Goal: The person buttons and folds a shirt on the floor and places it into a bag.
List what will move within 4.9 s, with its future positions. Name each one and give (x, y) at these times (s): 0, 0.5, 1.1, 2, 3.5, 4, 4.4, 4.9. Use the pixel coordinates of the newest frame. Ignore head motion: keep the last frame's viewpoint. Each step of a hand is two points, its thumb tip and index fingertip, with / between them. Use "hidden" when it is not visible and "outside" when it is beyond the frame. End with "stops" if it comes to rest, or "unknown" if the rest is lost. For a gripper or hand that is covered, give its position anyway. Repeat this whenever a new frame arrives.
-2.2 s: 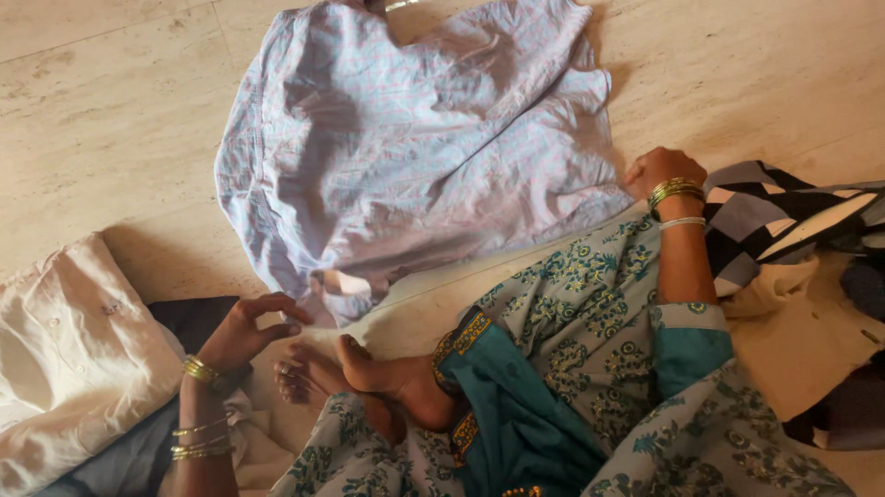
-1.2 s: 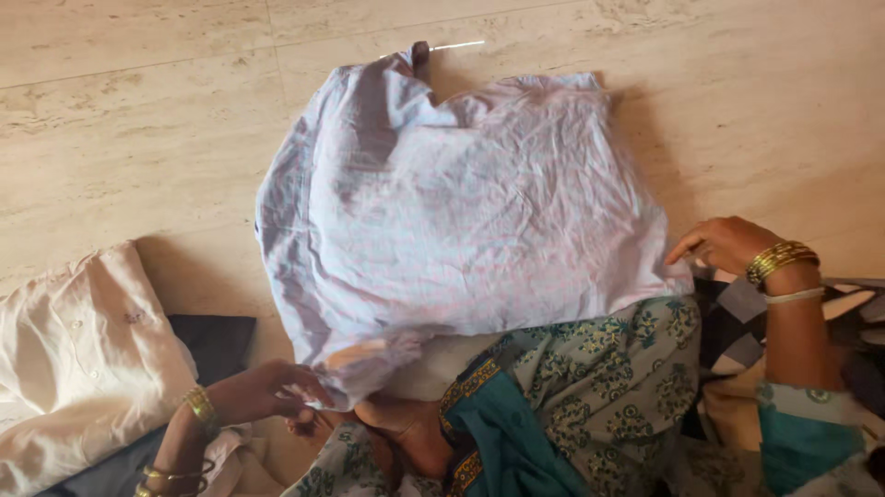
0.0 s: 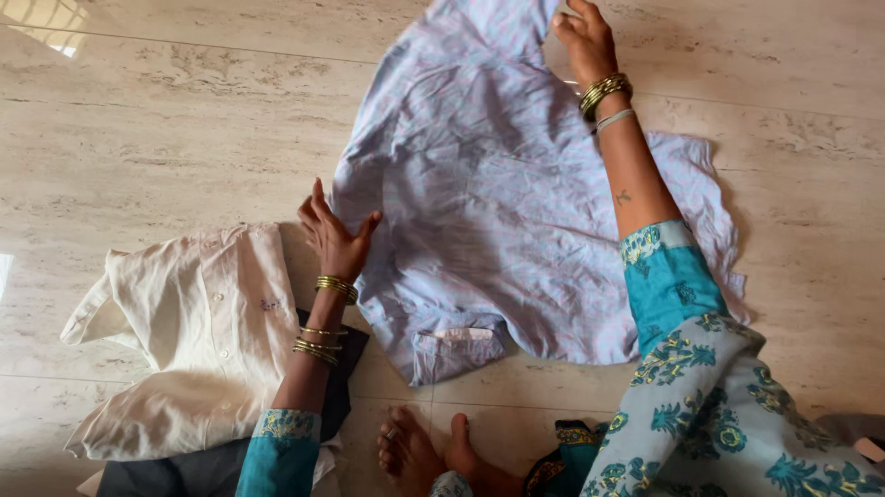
light blue and pink checked shirt: (512, 200) (521, 221) (538, 223) (556, 259) (588, 254) (573, 252) (587, 259) (584, 267)
left hand: (381, 216)/(336, 186) (496, 359)/(487, 296) (456, 383)/(455, 342) (473, 295)/(458, 252) (524, 296)/(502, 252) unknown
right hand: (557, 27)/(564, 6) (591, 253)/(620, 218) (700, 344)/(701, 329) (592, 202)/(610, 170) (541, 321)/(564, 279) (668, 273)/(713, 260) (580, 297)/(614, 262) (716, 286)/(765, 287)

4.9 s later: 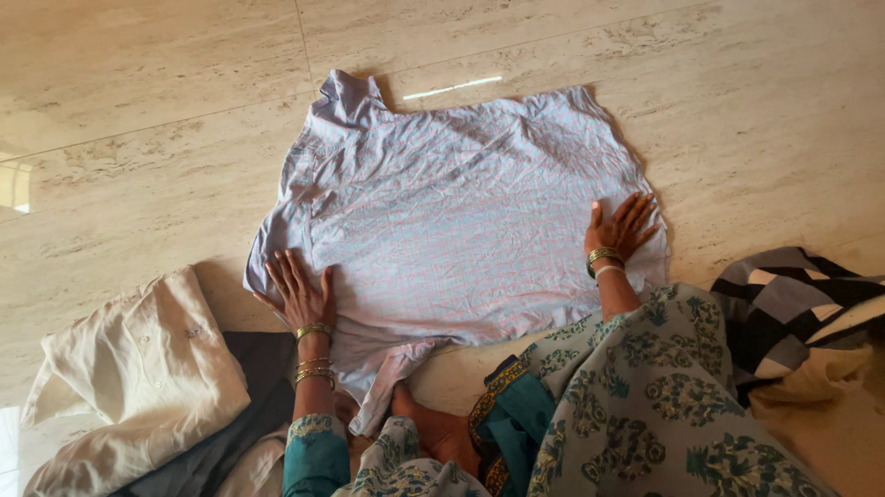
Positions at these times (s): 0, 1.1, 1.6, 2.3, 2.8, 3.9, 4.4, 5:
light blue and pink checked shirt: (456, 224) (451, 221) (458, 200) (441, 189) (441, 184) (440, 183) (434, 190) (428, 187)
left hand: (330, 268)/(287, 250) (394, 377)/(384, 348) (354, 312)/(359, 273) (355, 292)/(306, 274) (328, 288)/(309, 289) (341, 294)/(331, 292) (332, 287)/(327, 289) (321, 282)/(319, 299)
right hand: (590, 203)/(633, 189) (693, 271)/(670, 255) (695, 232)/(689, 224) (631, 176)/(655, 154) (636, 145)/(648, 145) (612, 161)/(628, 140) (607, 160)/(617, 149) (618, 154)/(620, 140)

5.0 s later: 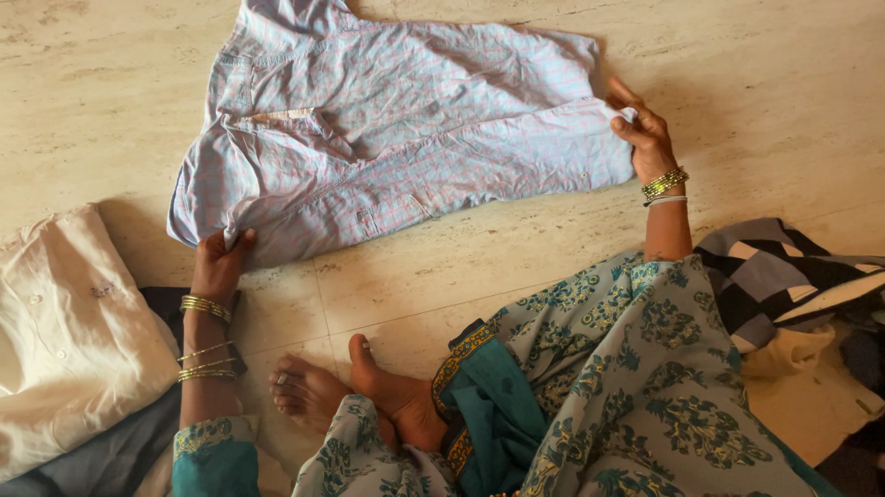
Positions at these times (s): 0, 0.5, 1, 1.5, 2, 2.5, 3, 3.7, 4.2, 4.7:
light blue and pink checked shirt: (394, 127) (403, 133) (406, 135) (392, 140) (400, 145) (391, 148) (374, 154) (375, 146) (375, 144) (409, 136)
left hand: (251, 232)/(249, 252) (258, 234)/(256, 235) (278, 214)/(262, 224) (268, 140)/(263, 135) (254, 219)/(227, 207) (249, 232)/(240, 231) (295, 191)/(276, 157) (257, 182)/(263, 169) (350, 204)/(335, 161) (334, 187)/(293, 151)
right hand: (613, 118)/(617, 100) (649, 133)/(646, 127) (642, 151)/(662, 133) (418, 255)/(420, 201) (486, 163)/(474, 146) (344, 119)/(309, 125) (333, 124)/(321, 101) (414, 215)/(405, 214) (361, 196)/(373, 152) (555, 163)/(601, 144)

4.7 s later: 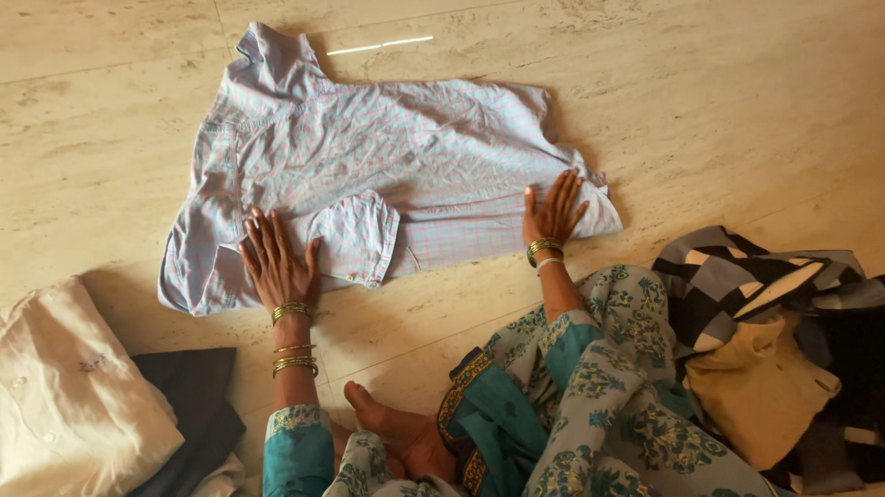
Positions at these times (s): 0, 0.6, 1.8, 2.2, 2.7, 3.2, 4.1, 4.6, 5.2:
light blue and pink checked shirt: (380, 182) (398, 181) (404, 190) (403, 209) (376, 222) (375, 218) (350, 224) (354, 250) (377, 252)
left hand: (313, 240)/(267, 211) (278, 245)/(239, 221) (242, 302)/(186, 295) (251, 303)/(187, 293) (327, 286)/(300, 253) (326, 284)/(295, 253) (323, 284)/(293, 253) (290, 253)/(288, 250) (240, 282)/(241, 277)
right hand: (521, 189)/(560, 167) (552, 181)/(595, 173) (488, 194)/(513, 160) (496, 207)/(520, 176) (463, 157)/(482, 129) (451, 169)/(464, 136) (325, 136)/(323, 120) (374, 240)/(357, 228) (563, 136)/(562, 132)

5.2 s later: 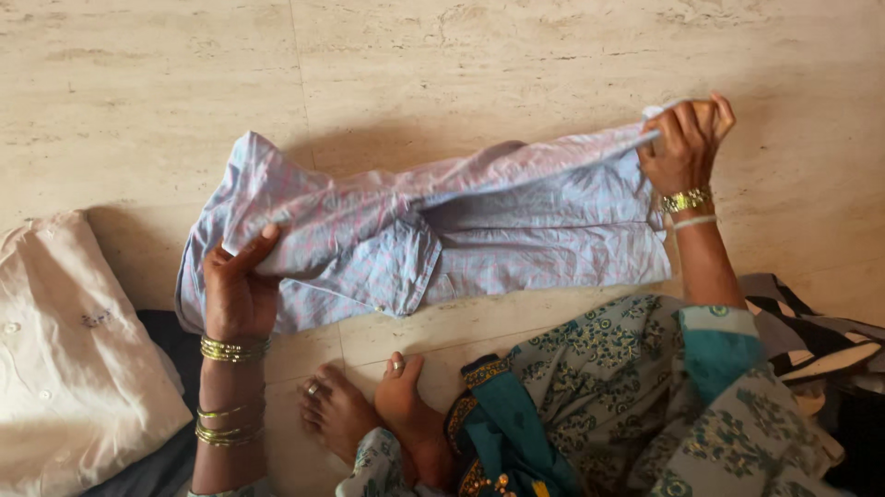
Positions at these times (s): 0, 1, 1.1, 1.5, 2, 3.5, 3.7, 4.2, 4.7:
light blue and pink checked shirt: (422, 228) (414, 232) (410, 232) (415, 237) (408, 232) (433, 242) (444, 229) (437, 226) (430, 231)
left hand: (266, 236)/(267, 229) (275, 296)/(283, 297) (271, 298)/(282, 299) (282, 281)/(282, 282) (247, 180)/(222, 180) (346, 249)/(329, 245) (323, 172)/(293, 145) (298, 199)/(286, 184) (276, 218)/(272, 214)
right hand: (642, 140)/(645, 136) (575, 161)/(608, 133) (574, 160)/(611, 133) (541, 179)/(556, 149) (635, 159)/(646, 153) (438, 260)/(437, 189) (378, 214)/(372, 174) (422, 166)/(425, 144) (400, 209)/(393, 174)

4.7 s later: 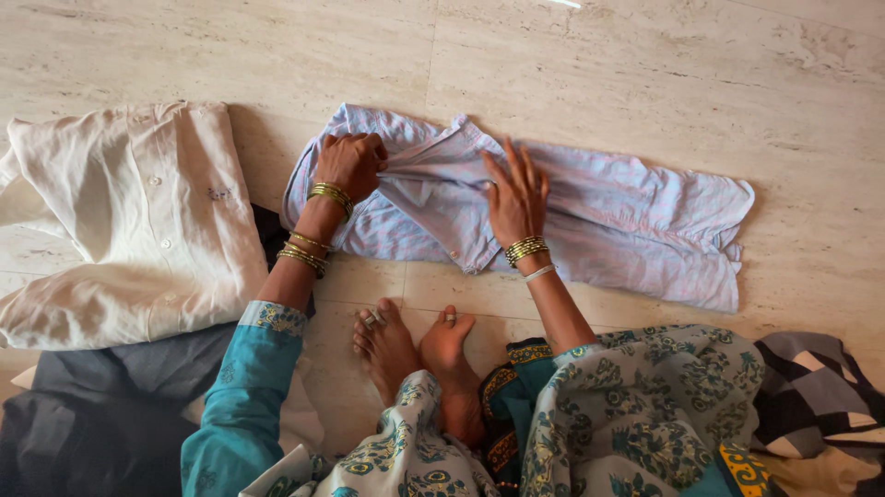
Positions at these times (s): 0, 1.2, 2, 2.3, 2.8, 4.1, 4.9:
light blue and pink checked shirt: (512, 207) (510, 204) (503, 209) (500, 211) (493, 209) (470, 205) (472, 199)
left hand: (382, 164)/(380, 159) (462, 181)/(451, 133) (515, 220)/(499, 160) (517, 216)/(503, 158) (510, 219)/(498, 164) (528, 180)/(539, 184) (571, 218)/(584, 171)
right hand: (490, 180)/(494, 147) (503, 151)/(520, 124) (655, 254)/(681, 247) (645, 263)/(696, 283) (665, 223)/(706, 250) (549, 245)/(579, 203) (588, 223)/(631, 199)

